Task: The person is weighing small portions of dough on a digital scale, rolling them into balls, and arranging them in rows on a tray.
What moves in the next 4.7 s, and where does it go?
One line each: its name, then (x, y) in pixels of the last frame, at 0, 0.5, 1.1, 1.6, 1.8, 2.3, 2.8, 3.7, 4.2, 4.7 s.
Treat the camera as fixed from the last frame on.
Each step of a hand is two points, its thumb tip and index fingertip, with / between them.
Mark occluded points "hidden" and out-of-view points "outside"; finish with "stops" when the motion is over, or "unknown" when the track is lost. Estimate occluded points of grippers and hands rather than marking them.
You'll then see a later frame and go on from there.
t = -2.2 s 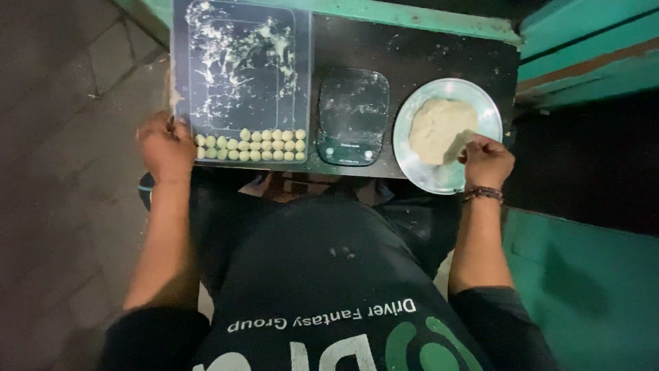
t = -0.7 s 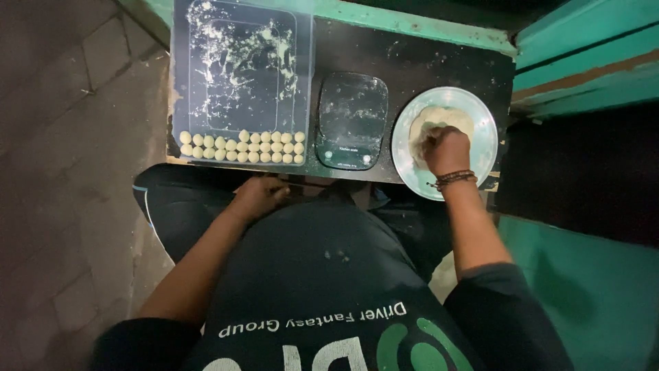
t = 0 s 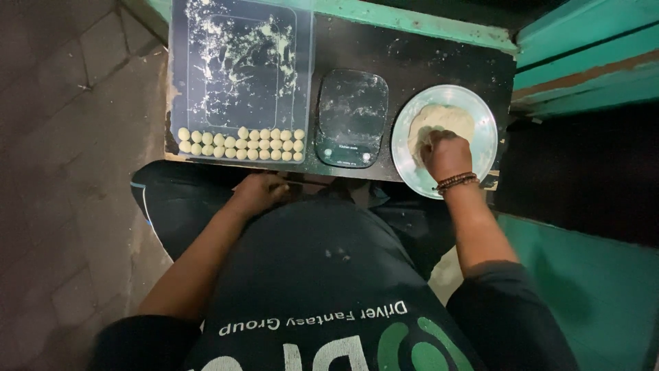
small dough ball: hidden hidden hidden (401, 130) (362, 127) (352, 126) (352, 127) (354, 127) (354, 127) (357, 121)
right hand: (426, 143)/(429, 136) (434, 150)/(432, 137) (440, 132)/(445, 132) (410, 134)/(403, 126) (371, 128)/(366, 120) (358, 127)/(357, 127) (364, 136)/(358, 131) (433, 135)/(440, 138) (371, 131)/(368, 127) (363, 117)/(363, 118)

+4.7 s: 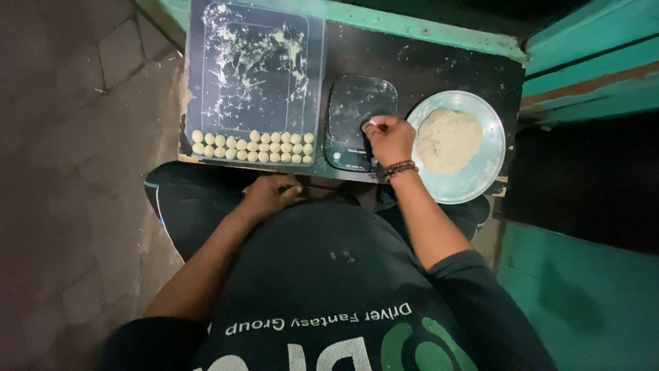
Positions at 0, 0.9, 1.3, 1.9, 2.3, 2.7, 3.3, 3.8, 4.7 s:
left hand: (300, 189)/(299, 185) (307, 122)/(315, 122) (304, 111)/(313, 120) (362, 175)/(368, 103) (383, 247)/(404, 136) (391, 235)/(402, 142) (388, 189)/(384, 99) (390, 211)/(408, 125) (387, 174)/(385, 97)
right hand: (373, 123)/(372, 124) (314, 175)/(310, 133) (322, 173)/(319, 124) (384, 152)/(353, 82) (389, 136)/(317, 112) (393, 130)/(318, 130) (399, 146)/(353, 98) (406, 127)/(353, 110) (405, 114)/(331, 94)

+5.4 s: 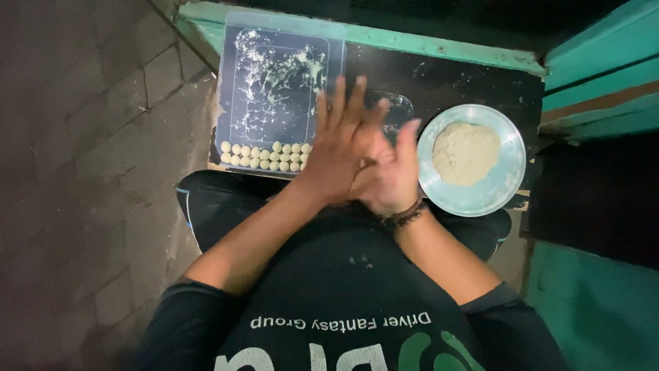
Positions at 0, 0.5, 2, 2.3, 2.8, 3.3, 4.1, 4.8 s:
small dough ball: hidden hidden hidden hidden (355, 150) (332, 140) hidden hidden
left hand: (397, 182)/(396, 104) (406, 213)/(419, 131) (402, 203)/(412, 128) (397, 188)/(399, 113) (339, 149)/(347, 101) (336, 148)/(332, 135) (266, 144)/(266, 144) (264, 145)/(264, 145)
right hand: (430, 195)/(422, 121) (427, 127)/(386, 94) (399, 120)/(357, 102) (405, 194)/(407, 124) (361, 130)/(340, 118) (386, 122)/(349, 109) (404, 137)/(380, 136) (451, 163)/(446, 160)

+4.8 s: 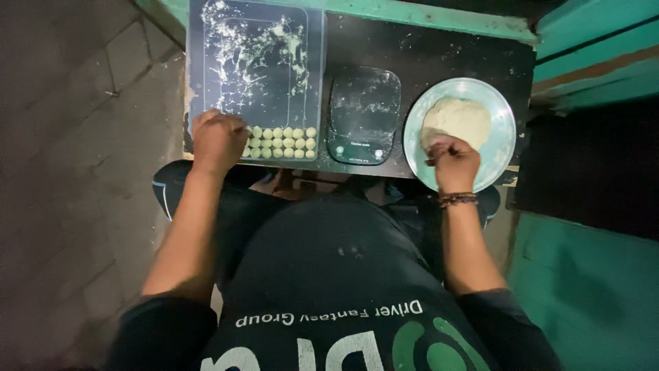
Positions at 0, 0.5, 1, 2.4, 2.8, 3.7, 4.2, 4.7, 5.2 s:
small dough ball: hidden hidden hidden hidden hidden (446, 141) (366, 118) stops
left hand: (243, 130)/(243, 131) (281, 146)/(282, 140) (306, 195)/(308, 193) (304, 194)/(306, 191) stops
right hand: (440, 143)/(435, 140) (437, 140)/(443, 135) (459, 135)/(458, 131) (437, 139)/(443, 137) (458, 137)/(457, 137) (449, 127)/(448, 124) (373, 120)/(372, 110) (367, 125)/(362, 120) (371, 123)/(369, 120)

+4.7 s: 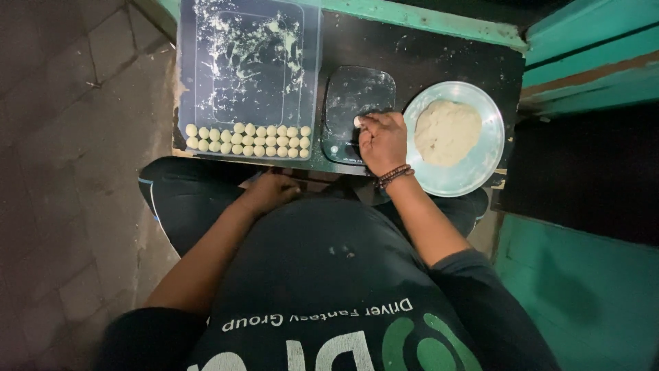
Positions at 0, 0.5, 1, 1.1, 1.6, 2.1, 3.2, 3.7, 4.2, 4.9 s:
left hand: (301, 192)/(300, 188) (300, 193)/(299, 189) (301, 195)/(301, 190) (300, 195)/(300, 191) (299, 193)/(299, 193) (294, 193)/(296, 190) (305, 187)/(305, 184) (299, 102)/(312, 83) (290, 99)/(302, 101) (368, 205)/(385, 105)
right hand: (363, 126)/(358, 121) (367, 124)/(365, 121) (434, 146)/(436, 145) (433, 145)/(436, 144) (436, 130)/(434, 130) (366, 119)/(366, 117) (362, 124)/(366, 118) (302, 141)/(291, 136) (317, 134)/(310, 115) (409, 118)/(332, 85)

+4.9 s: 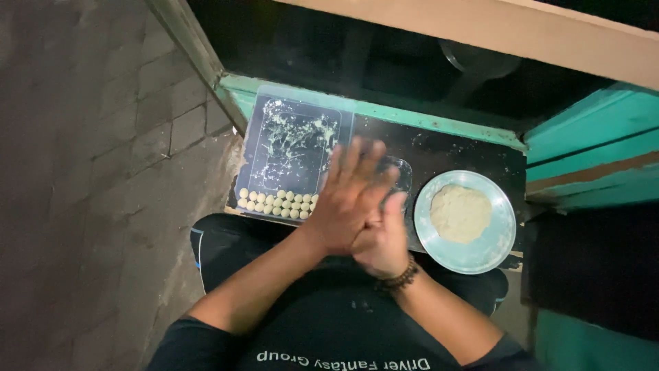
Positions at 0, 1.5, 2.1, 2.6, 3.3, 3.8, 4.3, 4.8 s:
left hand: (388, 250)/(403, 175) (397, 250)/(406, 185) (395, 242)/(405, 175) (409, 264)/(421, 197) (407, 260)/(419, 196) (405, 254)/(415, 188) (399, 238)/(400, 172) (413, 267)/(427, 199)
right hand: (422, 187)/(364, 161) (418, 180)/(381, 160) (423, 165)/(368, 156) (413, 163)/(357, 157) (423, 159)/(372, 161) (398, 163)/(355, 159) (416, 203)/(381, 167) (420, 169)/(384, 157)

